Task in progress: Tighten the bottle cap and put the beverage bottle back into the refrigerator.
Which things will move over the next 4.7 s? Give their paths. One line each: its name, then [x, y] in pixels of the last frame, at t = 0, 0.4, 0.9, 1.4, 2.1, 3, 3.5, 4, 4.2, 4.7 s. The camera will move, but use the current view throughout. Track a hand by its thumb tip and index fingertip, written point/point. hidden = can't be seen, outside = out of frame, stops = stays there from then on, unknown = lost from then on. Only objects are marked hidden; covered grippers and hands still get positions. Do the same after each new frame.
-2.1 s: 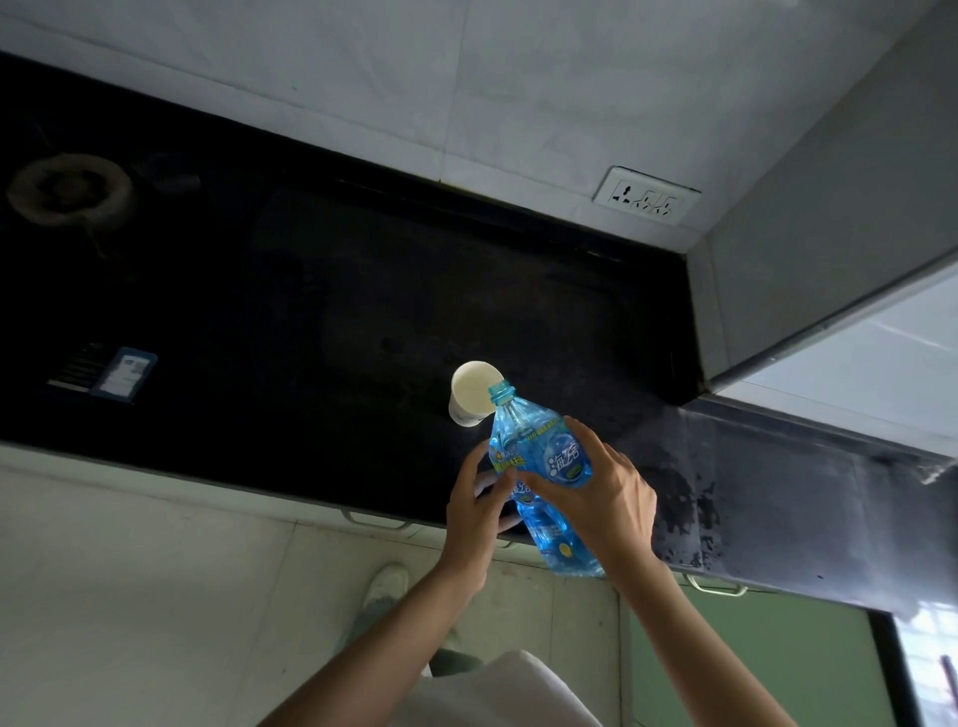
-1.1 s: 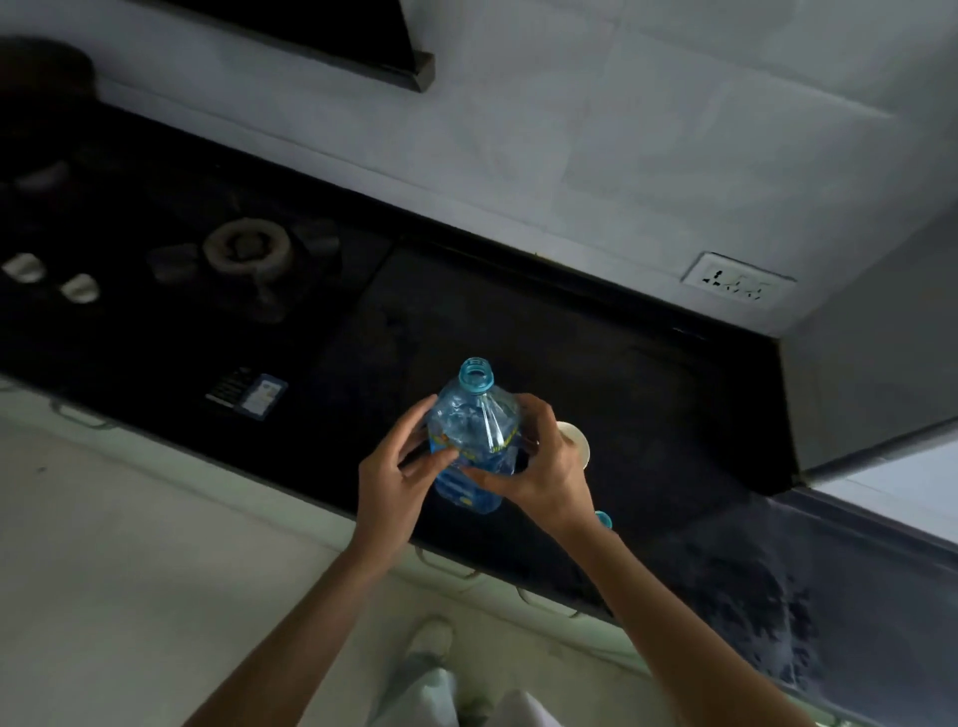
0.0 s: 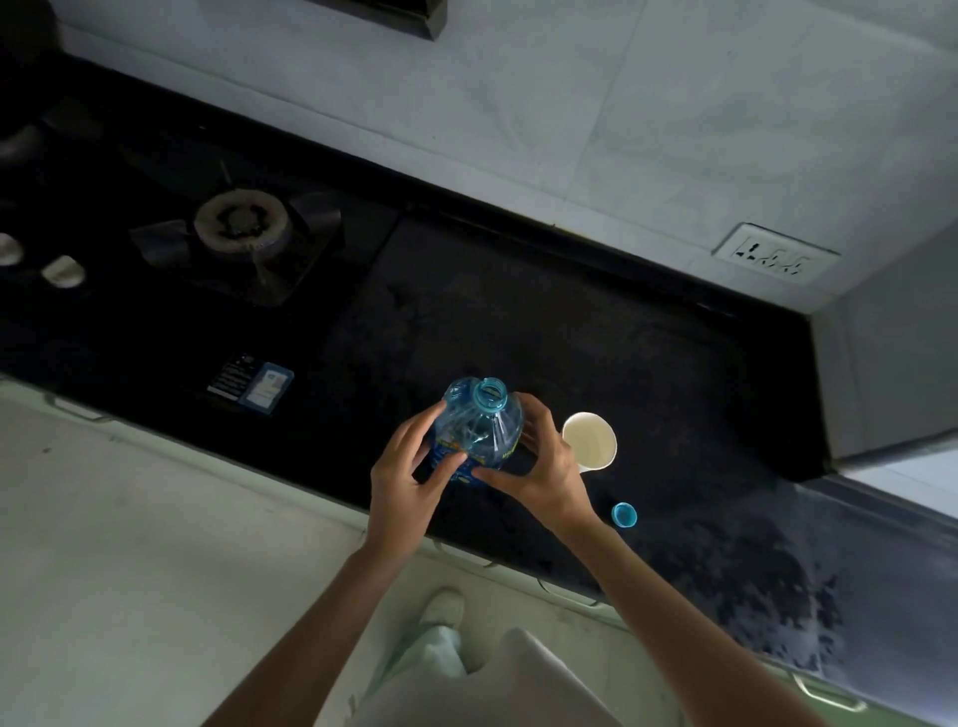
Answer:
blue beverage bottle: [479, 430] [478, 434] [484, 443] [490, 457] [489, 455] [485, 452] stops
turquoise bottle cap: [624, 514] [624, 514] [623, 515] [623, 480] [514, 405] [498, 406] stops
left hand: [462, 453]/[441, 404] [481, 462]/[453, 376] [487, 467]/[480, 386] [505, 476]/[482, 401] [508, 472]/[465, 401] [500, 476]/[468, 396] [496, 473]/[472, 391] [491, 468]/[472, 389] [492, 469]/[472, 390] [498, 473]/[476, 390]
right hand: [473, 471]/[512, 398] [534, 481]/[567, 410] [612, 527]/[621, 486] [613, 497]/[618, 466] [516, 424]/[497, 376] [494, 425]/[466, 404] [496, 419]/[467, 384] [491, 418]/[478, 362] [471, 403]/[511, 393] [492, 417]/[491, 386]

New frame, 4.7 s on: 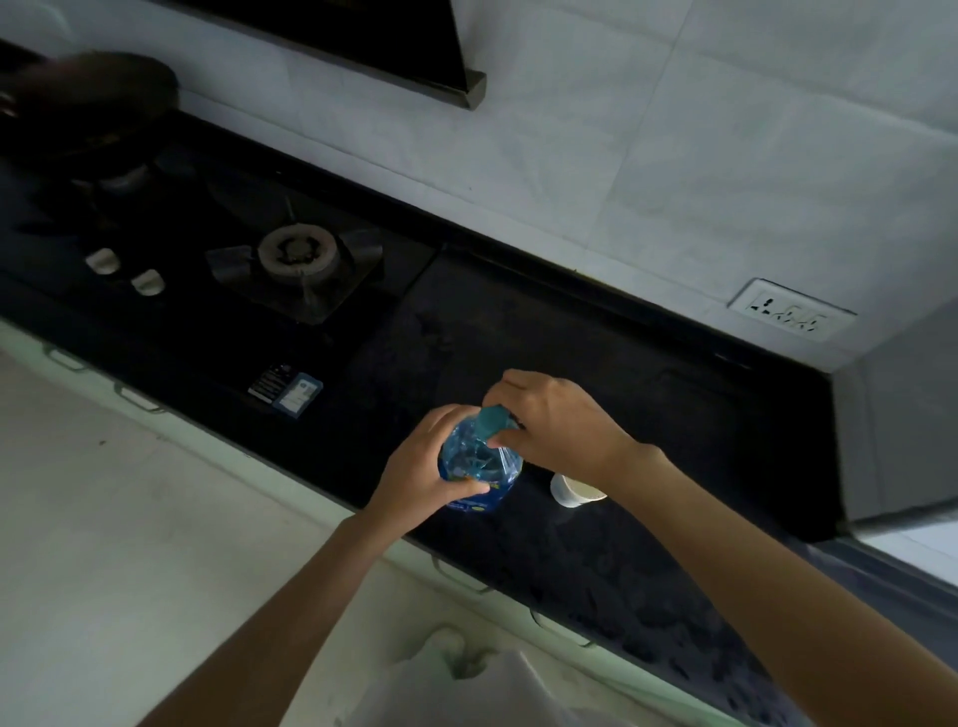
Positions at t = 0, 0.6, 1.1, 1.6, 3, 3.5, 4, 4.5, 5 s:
blue beverage bottle: [481, 462] [479, 463] [481, 462] [478, 462] [482, 457] [478, 458] [483, 456] [482, 455] [457, 446]
turquoise bottle cap: [493, 421] [489, 423] [491, 425] [488, 427] [493, 419] [494, 418] [493, 427] [494, 428] [440, 352]
left hand: [490, 487]/[478, 407] [490, 489]/[476, 408] [489, 489]/[479, 408] [488, 487]/[475, 409] [490, 486]/[479, 408] [493, 482]/[480, 408] [481, 485]/[473, 407] [476, 483]/[456, 425] [444, 472]/[418, 422]
right hand: [487, 431]/[490, 404] [488, 438]/[492, 406] [483, 437]/[483, 396] [476, 438]/[470, 399] [473, 435]/[489, 399] [473, 416]/[495, 411] [488, 498]/[510, 413] [488, 501]/[506, 426] [467, 474]/[478, 405]

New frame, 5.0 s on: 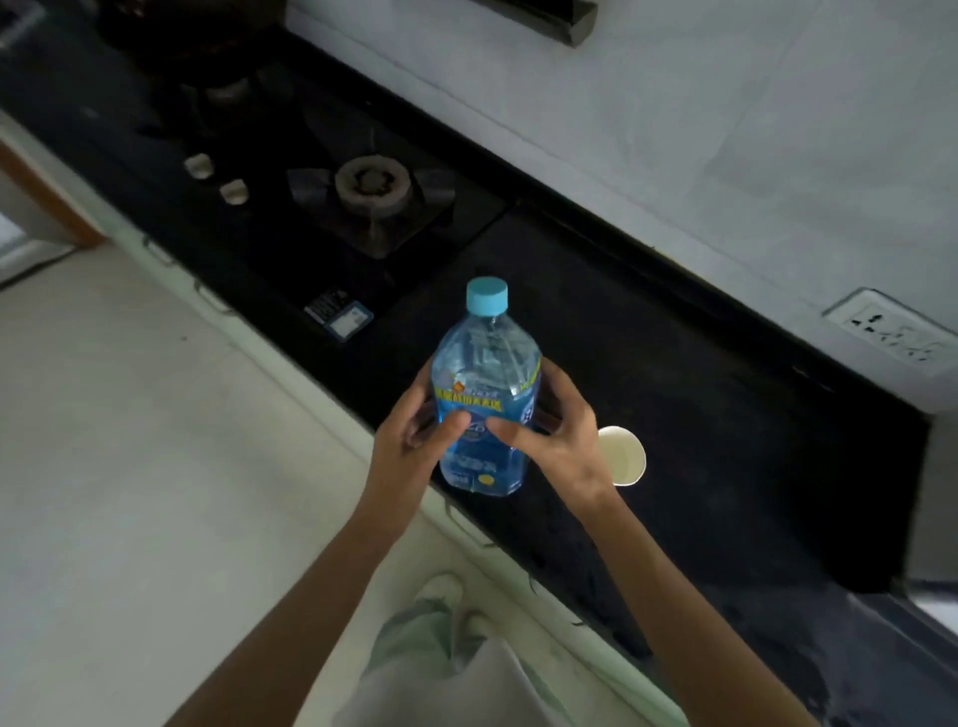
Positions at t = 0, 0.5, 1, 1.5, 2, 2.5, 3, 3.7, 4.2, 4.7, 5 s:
blue beverage bottle: [485, 394] [237, 485] outside outside outside outside outside hidden hidden hidden hidden
turquoise bottle cap: [486, 295] [50, 404] outside outside hidden hidden hidden hidden hidden hidden hidden
left hand: [467, 417]/[452, 363] [189, 534]/[139, 480] outside outside outside outside unknown
right hand: [487, 421]/[515, 359] [214, 503]/[228, 448] outside outside outside outside unknown

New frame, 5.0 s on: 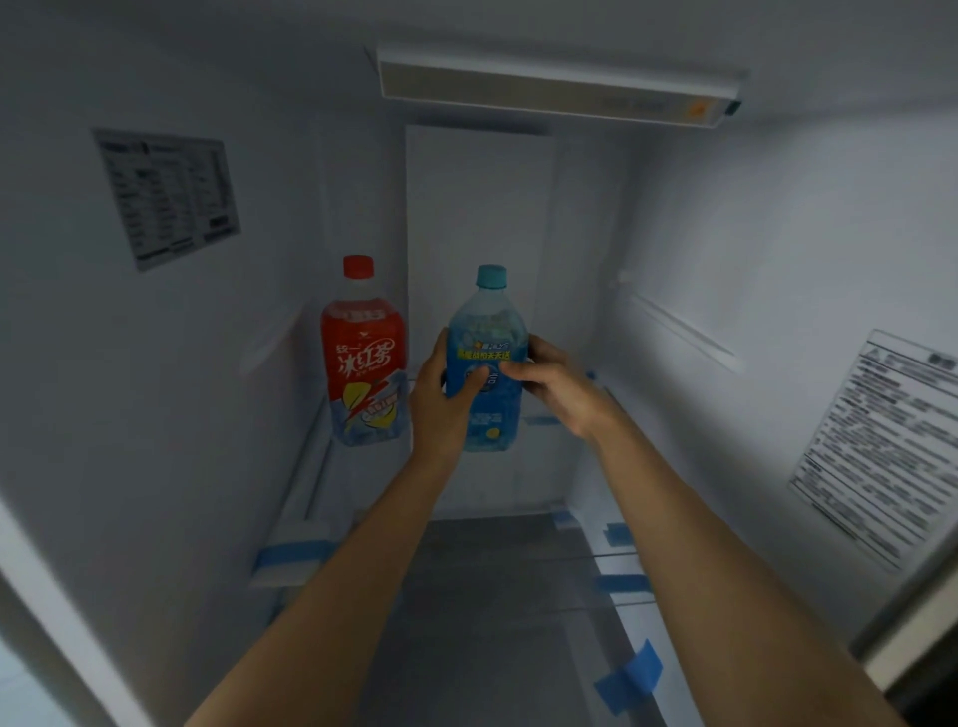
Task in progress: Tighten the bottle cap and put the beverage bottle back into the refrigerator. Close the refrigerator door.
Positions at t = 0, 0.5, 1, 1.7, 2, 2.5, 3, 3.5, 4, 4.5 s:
left hand: [483, 365]/[452, 330] [489, 367]/[455, 334] [467, 429]/[449, 400] outside outside unknown
right hand: [496, 367]/[496, 340] [499, 362]/[502, 336] [552, 410]/[545, 399] outside outside unknown

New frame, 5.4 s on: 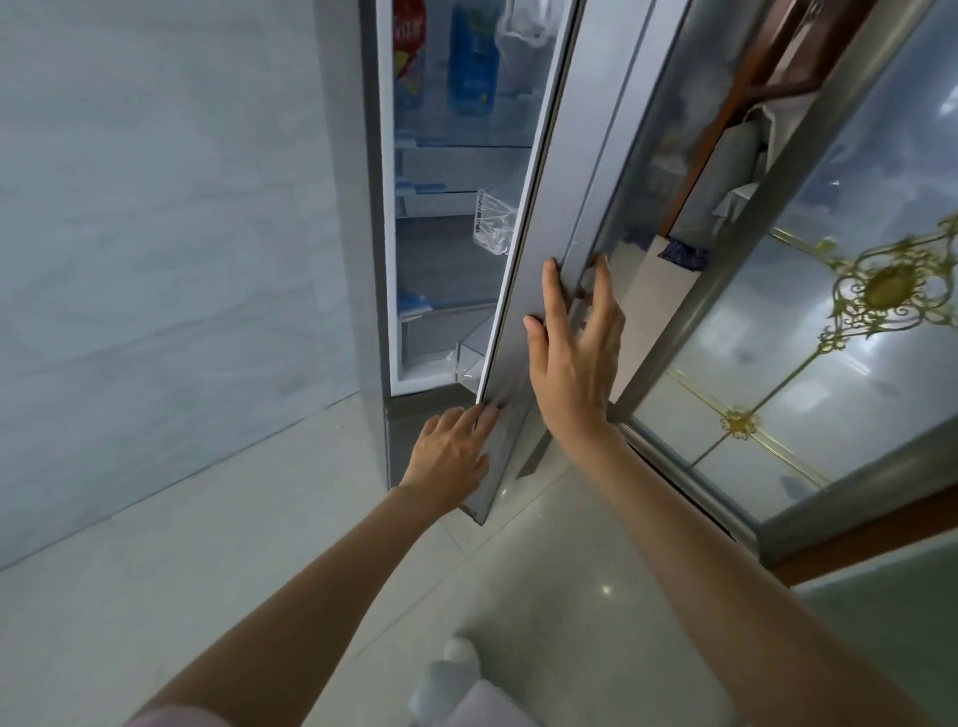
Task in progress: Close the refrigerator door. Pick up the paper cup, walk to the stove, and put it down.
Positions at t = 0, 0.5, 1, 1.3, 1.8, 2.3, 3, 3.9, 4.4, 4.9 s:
upper refrigerator door: [576, 225] [516, 155] [476, 118] [445, 110] [412, 97] [399, 96] [399, 96] hidden hidden hidden
left hand: [483, 464]/[488, 415] [412, 374]/[417, 336] [380, 335]/[389, 300] [365, 313]/[379, 276] [331, 301]/[351, 264] [335, 238]/[354, 217] [279, 408]/[318, 390] outside unknown
right hand: [533, 308]/[553, 262] [429, 247]/[438, 212] [389, 210]/[414, 170] [374, 191]/[396, 151] [369, 190]/[392, 145] [347, 196]/[389, 172] [281, 526]/[309, 556] outside unknown

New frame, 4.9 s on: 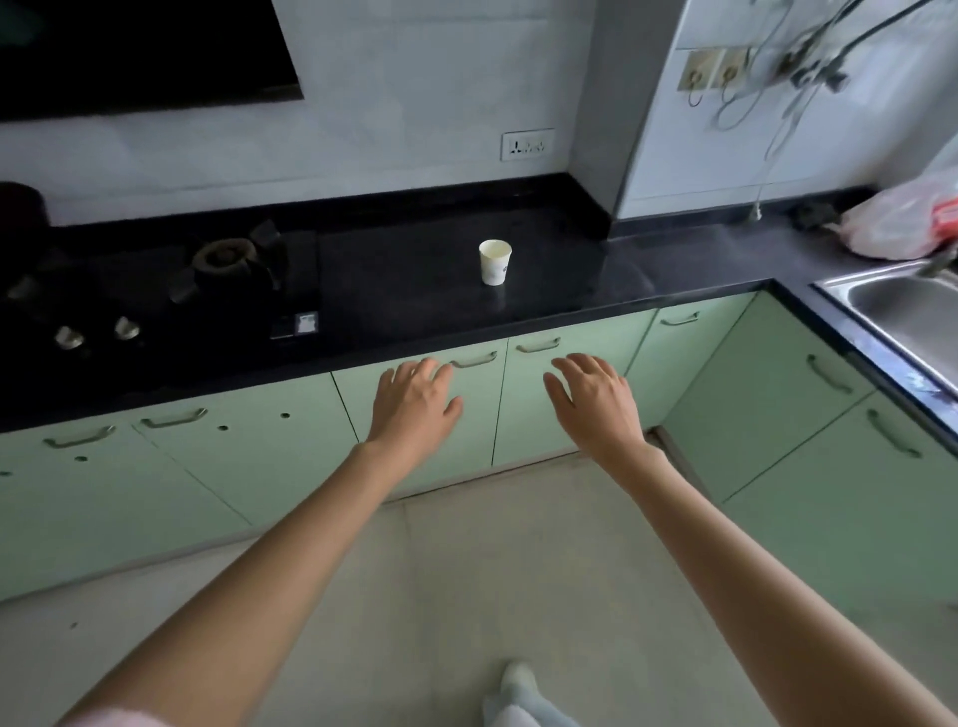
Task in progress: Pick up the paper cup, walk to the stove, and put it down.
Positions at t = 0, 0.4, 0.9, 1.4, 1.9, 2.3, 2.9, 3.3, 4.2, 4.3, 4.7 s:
white paper cup: [494, 262] [494, 262] [494, 262] [494, 262] [495, 260] [496, 257] [495, 254] [498, 224] [517, 191] [512, 195] [459, 211]
left hand: [455, 394]/[445, 369] [478, 342]/[465, 326] [464, 300]/[456, 283] [466, 270]/[455, 258] [465, 277]/[452, 265] [465, 278]/[451, 263] [461, 277]/[446, 260] [468, 261]/[450, 249] [492, 210]/[501, 215] [487, 215]/[497, 219] [437, 235]/[447, 239]
right hand: [551, 375]/[557, 361] [545, 324]/[549, 315] [518, 275]/[526, 263] [511, 267]/[517, 257] [494, 276]/[503, 249] [491, 267]/[497, 246] [491, 260]/[497, 243] [494, 230]/[500, 209] [511, 197]/[519, 175] [507, 201]/[515, 181] [456, 219]/[457, 195]

